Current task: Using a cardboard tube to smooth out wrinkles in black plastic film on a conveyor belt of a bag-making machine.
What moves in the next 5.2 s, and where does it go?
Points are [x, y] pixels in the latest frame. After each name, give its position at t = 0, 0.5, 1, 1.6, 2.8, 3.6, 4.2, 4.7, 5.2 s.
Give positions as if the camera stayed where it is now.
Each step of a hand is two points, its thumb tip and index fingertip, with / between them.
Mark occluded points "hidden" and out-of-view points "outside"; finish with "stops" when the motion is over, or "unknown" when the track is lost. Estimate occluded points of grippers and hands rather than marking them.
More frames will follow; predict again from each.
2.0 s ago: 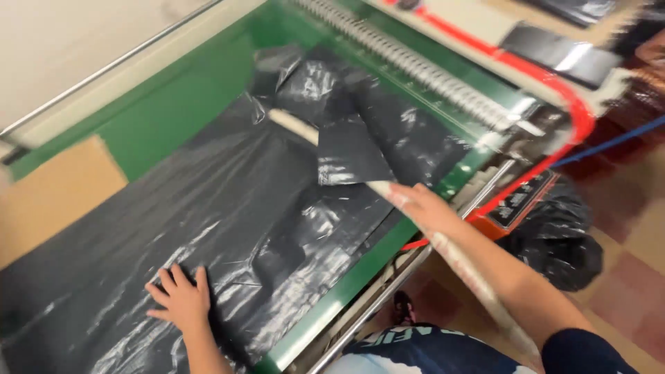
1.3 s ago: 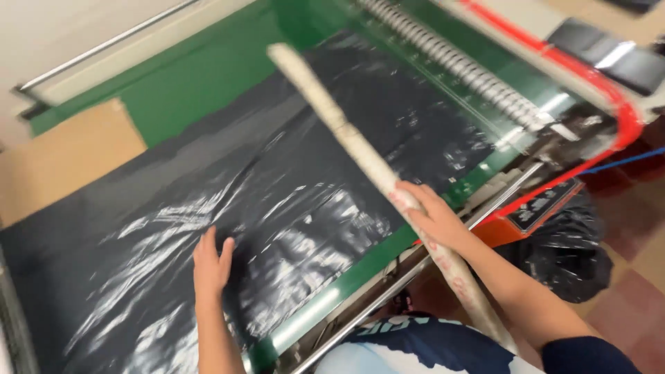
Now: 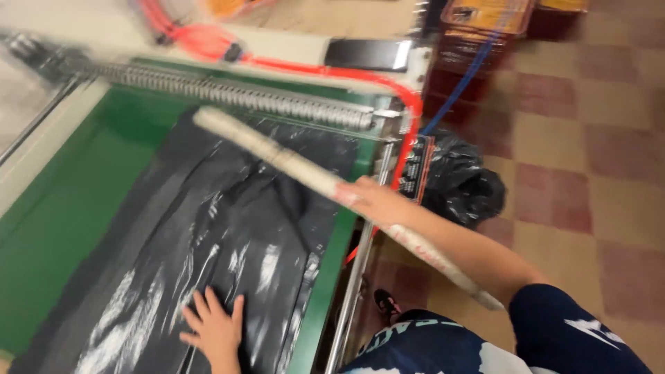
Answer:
long whitish cardboard tube with red writing: [338, 189] [372, 293] outside [317, 192] outside [301, 210] outside [306, 234] [316, 197]
right hand: [345, 202]/[341, 193] [319, 270]/[320, 258] outside [337, 200]/[321, 190] outside [326, 236]/[310, 216] outside [325, 244]/[308, 234] [327, 211]/[315, 198]

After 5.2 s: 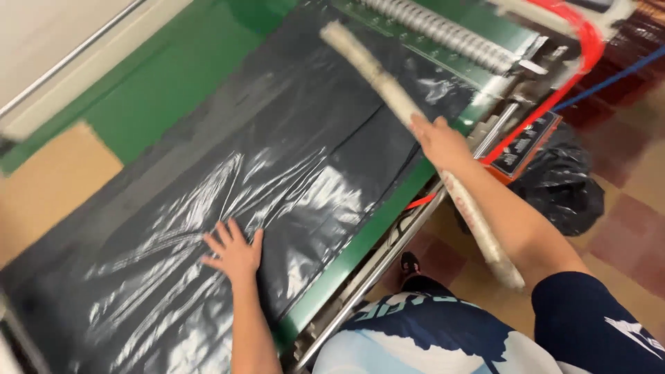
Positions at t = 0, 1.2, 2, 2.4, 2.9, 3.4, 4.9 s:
long whitish cardboard tube with red writing: [412, 118] [377, 148] [285, 181] [175, 369] [327, 229] [428, 295] [267, 258]
left hand: [260, 229]/[231, 221] [213, 249]/[186, 245] [153, 283]/[131, 277] outside [320, 233]/[277, 167] outside [559, 293]/[530, 275]
right hand: [417, 136]/[409, 121] [389, 166]/[374, 150] [330, 204]/[312, 183] [253, 356]/[224, 349] [360, 253]/[341, 233] [424, 259]/[433, 265] [317, 236]/[311, 228]

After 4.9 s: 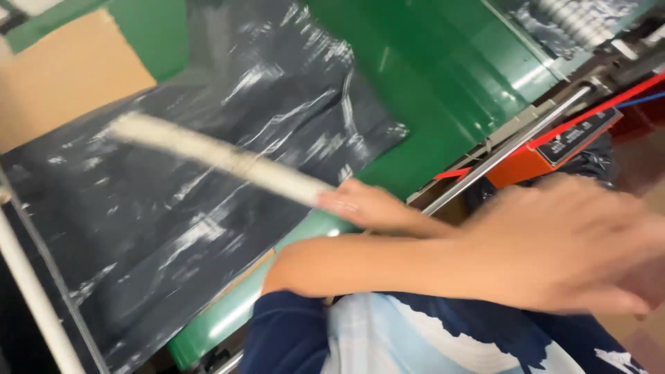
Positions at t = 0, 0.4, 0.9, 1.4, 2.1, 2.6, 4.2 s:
long whitish cardboard tube with red writing: [301, 188] [494, 86] [455, 106] [240, 280] [208, 334] [356, 165] [300, 243]
left hand: [624, 264]/[588, 246] [346, 193]/[326, 156] [371, 182]/[353, 155] [134, 285]/[98, 282] [87, 335]/[44, 346] [180, 202]/[155, 200] [125, 227]/[107, 215]
right hand: [357, 176]/[350, 168] [491, 107]/[486, 82] [468, 142]/[459, 114] [324, 287]/[289, 275] [298, 323]/[260, 317] [369, 187]/[348, 168] [362, 272]/[339, 254]

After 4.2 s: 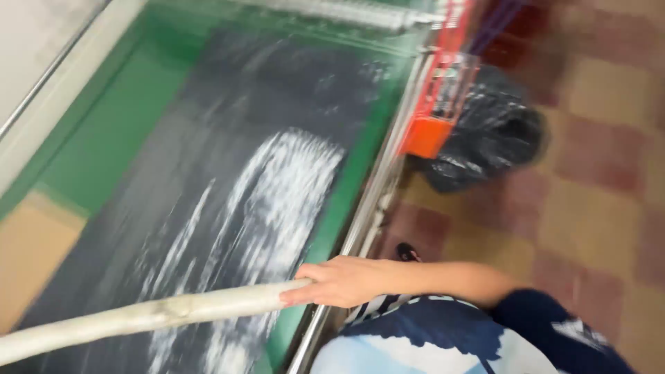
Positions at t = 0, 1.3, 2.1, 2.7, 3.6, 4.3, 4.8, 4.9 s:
long whitish cardboard tube with red writing: [249, 300] outside [354, 108] [332, 120] [349, 119] [285, 218] [253, 366] [258, 312]
left hand: [80, 368]/[62, 366] outside [270, 259]/[239, 258] [296, 268]/[276, 264] [236, 290]/[208, 299] [219, 339]/[188, 353] outside outside
right hand: [318, 297]/[287, 293] outside [382, 119]/[366, 104] [373, 130]/[350, 120] [379, 122]/[355, 115] [346, 212]/[312, 209] [332, 308]/[302, 324] [332, 276]/[302, 285]

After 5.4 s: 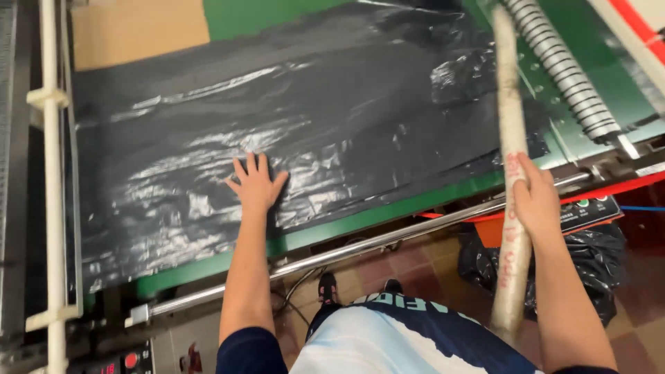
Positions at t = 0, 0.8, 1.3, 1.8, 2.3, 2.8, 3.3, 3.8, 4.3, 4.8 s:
long whitish cardboard tube with red writing: [513, 151] [221, 229] [312, 177] [497, 143] [264, 179] [217, 235] [478, 145] [363, 156] [200, 260] [397, 143]
left hand: [286, 172]/[263, 155] [119, 226]/[87, 216] [177, 169]/[156, 167] [284, 156]/[259, 141] [169, 190]/[147, 177] [120, 217]/[98, 213] [257, 161]/[232, 150] [217, 169]/[197, 160] [90, 238]/[51, 235] [215, 166]/[189, 160]
right hand: [521, 182]/[518, 154] [302, 257]/[279, 243] [349, 212]/[336, 191] [494, 162]/[493, 141] [330, 226]/[312, 203] [287, 259]/[264, 244] [490, 171]/[483, 152] [404, 199]/[389, 174] [284, 273]/[260, 262] [418, 179]/[409, 157]

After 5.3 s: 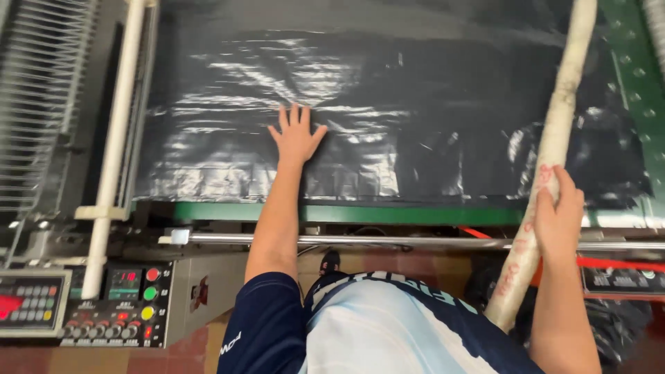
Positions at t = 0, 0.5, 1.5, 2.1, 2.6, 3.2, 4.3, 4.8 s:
long whitish cardboard tube with red writing: [554, 145] [288, 183] [585, 170] [367, 150] [284, 185] [345, 170] [314, 168] [274, 172]
left hand: [324, 125]/[305, 106] [182, 122]/[149, 104] [323, 107]/[301, 87] [251, 103]/[228, 88] [211, 137]/[187, 122] [309, 177]/[294, 156] [230, 194]/[225, 182] [194, 124]/[181, 115]
right hand: [547, 191]/[555, 167] [360, 226]/[339, 204] [577, 201]/[585, 181] [409, 211]/[401, 183] [357, 237]/[338, 215] [396, 216]/[382, 194] [364, 218]/[354, 191] [337, 213]/[319, 194]

